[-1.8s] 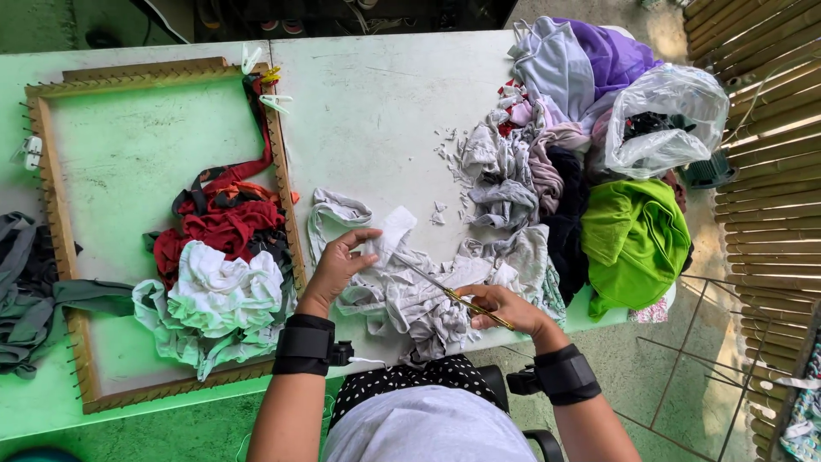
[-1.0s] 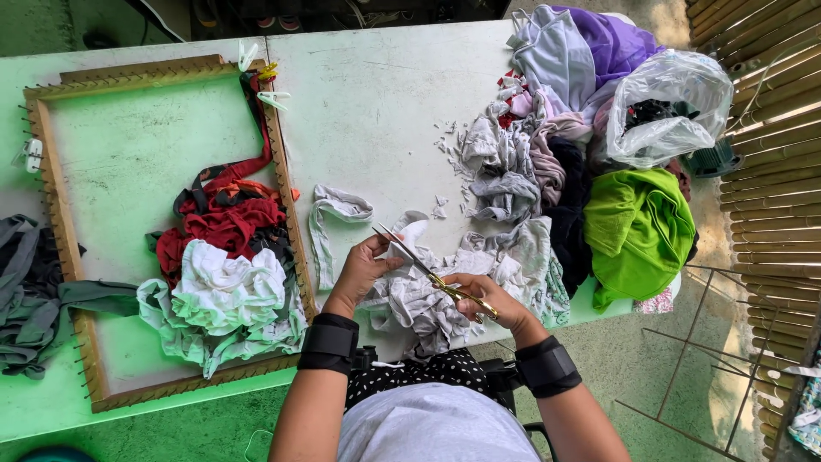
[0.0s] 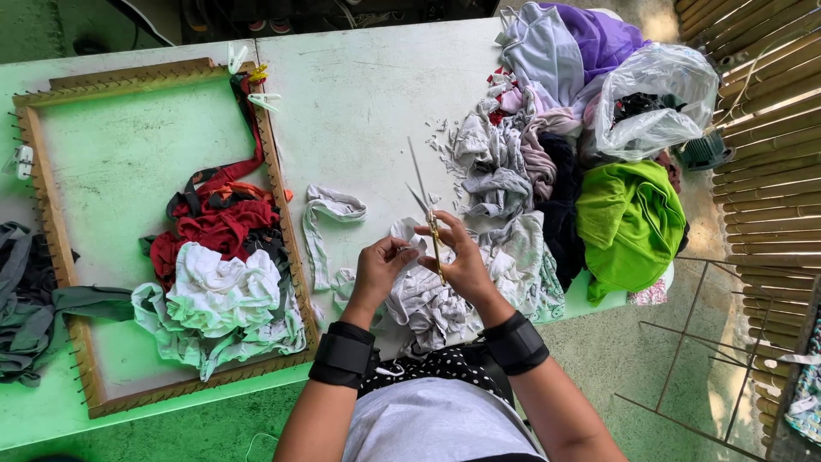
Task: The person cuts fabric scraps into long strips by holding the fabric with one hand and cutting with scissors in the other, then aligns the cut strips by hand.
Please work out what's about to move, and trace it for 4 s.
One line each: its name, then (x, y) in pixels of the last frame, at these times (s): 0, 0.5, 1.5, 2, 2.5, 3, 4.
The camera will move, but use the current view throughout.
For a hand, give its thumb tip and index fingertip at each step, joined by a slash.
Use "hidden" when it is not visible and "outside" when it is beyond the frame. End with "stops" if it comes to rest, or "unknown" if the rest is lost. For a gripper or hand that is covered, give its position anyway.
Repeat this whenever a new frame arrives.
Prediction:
gold-handled scissors: (430, 216) (429, 217) (429, 228) (426, 221) (427, 218) (440, 214) (437, 255)
light grey fabric strip: (407, 249) (412, 251) (327, 275) (403, 266) (416, 259) (424, 260) (410, 246)
left hand: (416, 252)/(412, 251) (420, 256)/(413, 246) (235, 278)/(234, 275) (402, 260)/(402, 258) (417, 258)/(414, 257) (423, 256)/(421, 256) (407, 232)/(406, 230)
right hand: (418, 264)/(435, 213) (422, 259)/(435, 217) (436, 264)/(436, 235) (425, 263)/(431, 226) (425, 261)/(433, 223) (436, 256)/(446, 220) (439, 297)/(443, 261)

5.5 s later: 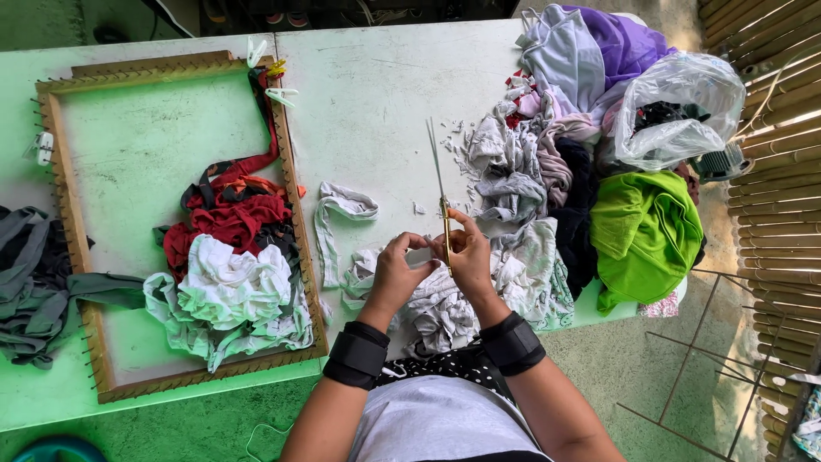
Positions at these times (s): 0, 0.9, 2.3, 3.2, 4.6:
gold-handled scissors: (444, 203) (440, 211) (443, 261) (438, 256) (522, 227)
left hand: (437, 262)/(424, 248) (424, 254)/(423, 252) (414, 239)/(412, 237) (418, 239)/(418, 239) (359, 274)/(352, 262)
right hand: (431, 242)/(448, 210) (433, 253)/(446, 218) (443, 304)/(450, 265) (434, 294)/(441, 267) (514, 260)/(530, 238)

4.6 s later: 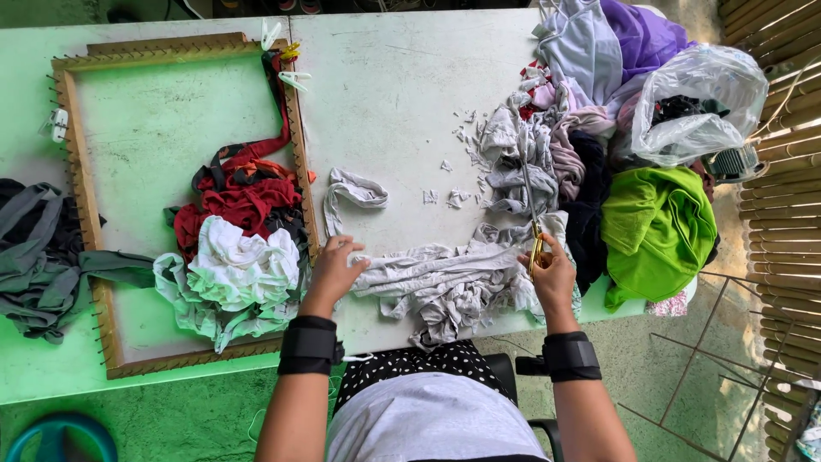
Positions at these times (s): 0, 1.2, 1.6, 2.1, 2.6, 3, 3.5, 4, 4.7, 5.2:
gold-handled scissors: (534, 225) (506, 231) (487, 228) (421, 205) (440, 192) (451, 186) (468, 219) (468, 284) (447, 277) (459, 260)
light grey fabric strip: (344, 190) (390, 229) (392, 232) (399, 222) (407, 232) (418, 248) (403, 239) (411, 236) (411, 240) (414, 243)
left hand: (368, 264)/(361, 252) (353, 256)/(343, 251) (389, 236)/(388, 238) (418, 250)/(416, 246) (412, 262)/(415, 250) (418, 264)/(419, 250) (401, 251)/(408, 231) (409, 254)/(418, 223) (418, 269)/(428, 249) (414, 251)/(425, 242)
right hand: (524, 258)/(541, 236) (494, 267)/(514, 242) (478, 264)/(494, 234) (424, 251)/(427, 214) (443, 235)/(449, 198) (450, 234)/(454, 199) (471, 255)/(477, 222) (491, 318)/(472, 285) (476, 313)/(453, 284) (471, 293)/(461, 270)

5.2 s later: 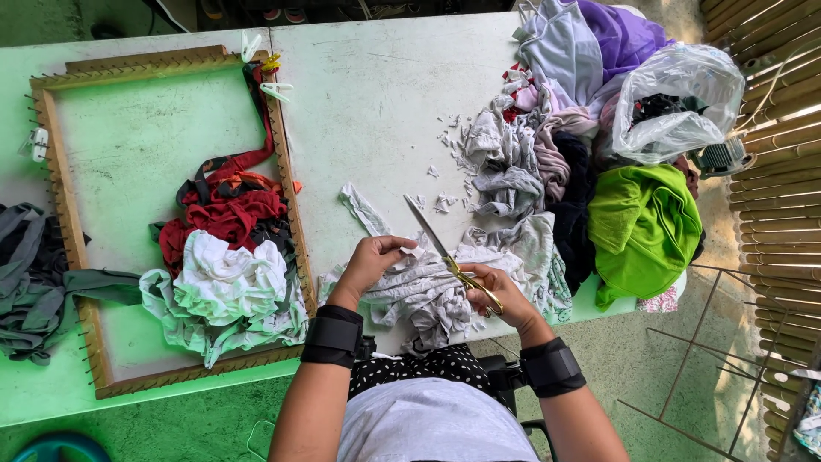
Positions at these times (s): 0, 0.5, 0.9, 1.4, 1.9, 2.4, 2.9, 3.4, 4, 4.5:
gold-handled scissors: (450, 263) (456, 267) (444, 264) (444, 262) (448, 257) (465, 257) (459, 257) (455, 258) (456, 212) (441, 209)
light grey fabric strip: (404, 248) (404, 239) (411, 238) (412, 243) (421, 248) (428, 237) (429, 240) (428, 240) (430, 252) (420, 251)
left hand: (405, 255)/(416, 246) (409, 239)/(410, 230) (414, 243)/(405, 234) (411, 239)/(411, 237) (426, 244)/(426, 239) (431, 228)/(428, 226) (429, 230)/(429, 228) (426, 228)/(426, 226) (433, 246)/(432, 244) (430, 257)/(422, 245)
right hand: (463, 295)/(453, 273) (461, 310)/(459, 266) (449, 309)/(449, 267) (449, 306)/(449, 268) (450, 296)/(453, 264) (458, 295)/(469, 258) (452, 296)/(463, 258) (451, 296)/(461, 260) (439, 254)/(457, 217) (424, 246)/(438, 212)

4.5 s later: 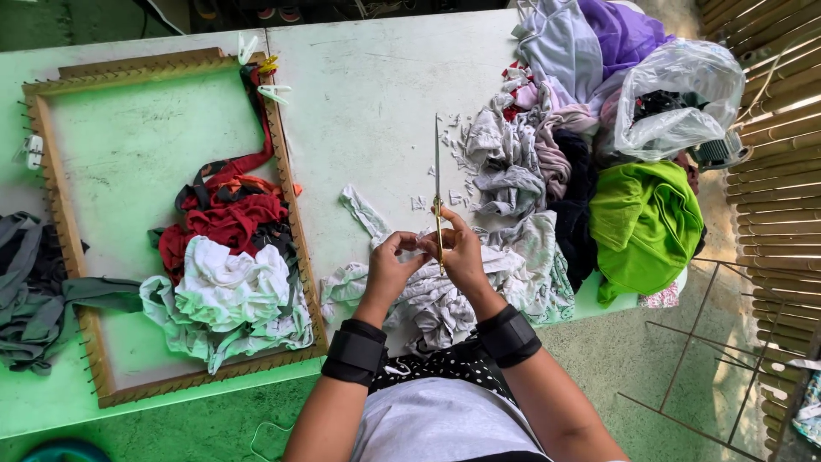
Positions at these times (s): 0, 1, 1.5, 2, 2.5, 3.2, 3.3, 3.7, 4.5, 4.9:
gold-handled scissors: (437, 205) (468, 245) (461, 209) (459, 252) (455, 255) (455, 248) (458, 241) (463, 240) (470, 255) (464, 251)
light grey fabric strip: (417, 248) (439, 241) (438, 247) (425, 236) (426, 235) (422, 232) (413, 231) (367, 244) (368, 235) (378, 220)
left hand: (427, 253)/(419, 242) (438, 240)/(433, 233) (446, 259)/(444, 253) (428, 228)/(426, 226) (427, 228)/(428, 227) (414, 219)/(416, 220) (387, 215)/(389, 214) (265, 226)/(265, 230) (374, 256)/(358, 246) (399, 250)/(391, 238)
right hand: (421, 243)/(434, 208) (454, 286)/(472, 241) (447, 249)/(464, 214) (452, 289)/(463, 249) (446, 292)/(459, 254) (448, 286)/(459, 251) (453, 280)/(463, 248) (457, 277)/(469, 245) (463, 291)/(475, 263) (457, 286)/(469, 257)

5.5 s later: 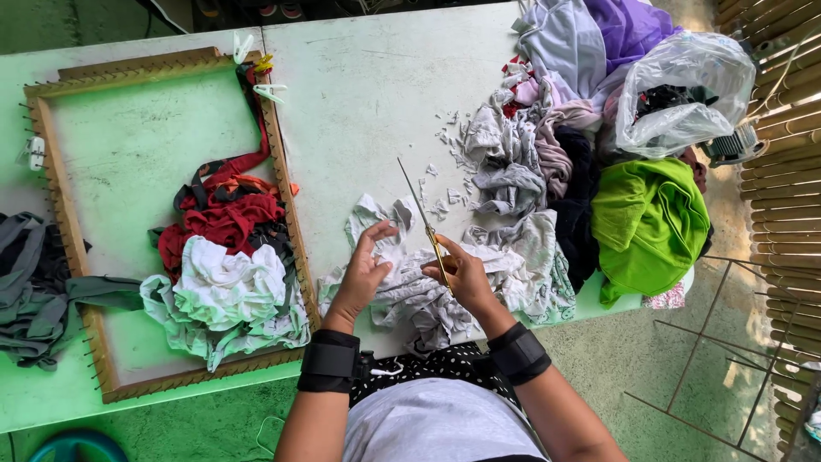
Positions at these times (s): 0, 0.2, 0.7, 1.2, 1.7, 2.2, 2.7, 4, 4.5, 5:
gold-handled scissors: (430, 232) (429, 225) (449, 215) (460, 212) (471, 229) (454, 257) (461, 247) (452, 257) stops
light grey fabric strip: (382, 225) (381, 224) (392, 230) (409, 240) (411, 224) (410, 219) (416, 221) (405, 224) stops
left hand: (390, 265)/(388, 221) (404, 273)/(411, 228) (411, 273)/(429, 245) (437, 260)/(430, 241) (426, 235)/(426, 232) (429, 226)/(431, 227) (431, 226)/(434, 226) (417, 227)/(417, 223) stops
right hand: (425, 272)/(435, 237) (424, 263)/(434, 232) (437, 258)/(449, 222) (446, 255)/(458, 219) (461, 265)/(473, 228) (446, 299)/(457, 257) (452, 287)/(463, 257) (445, 299)/(458, 254) stops

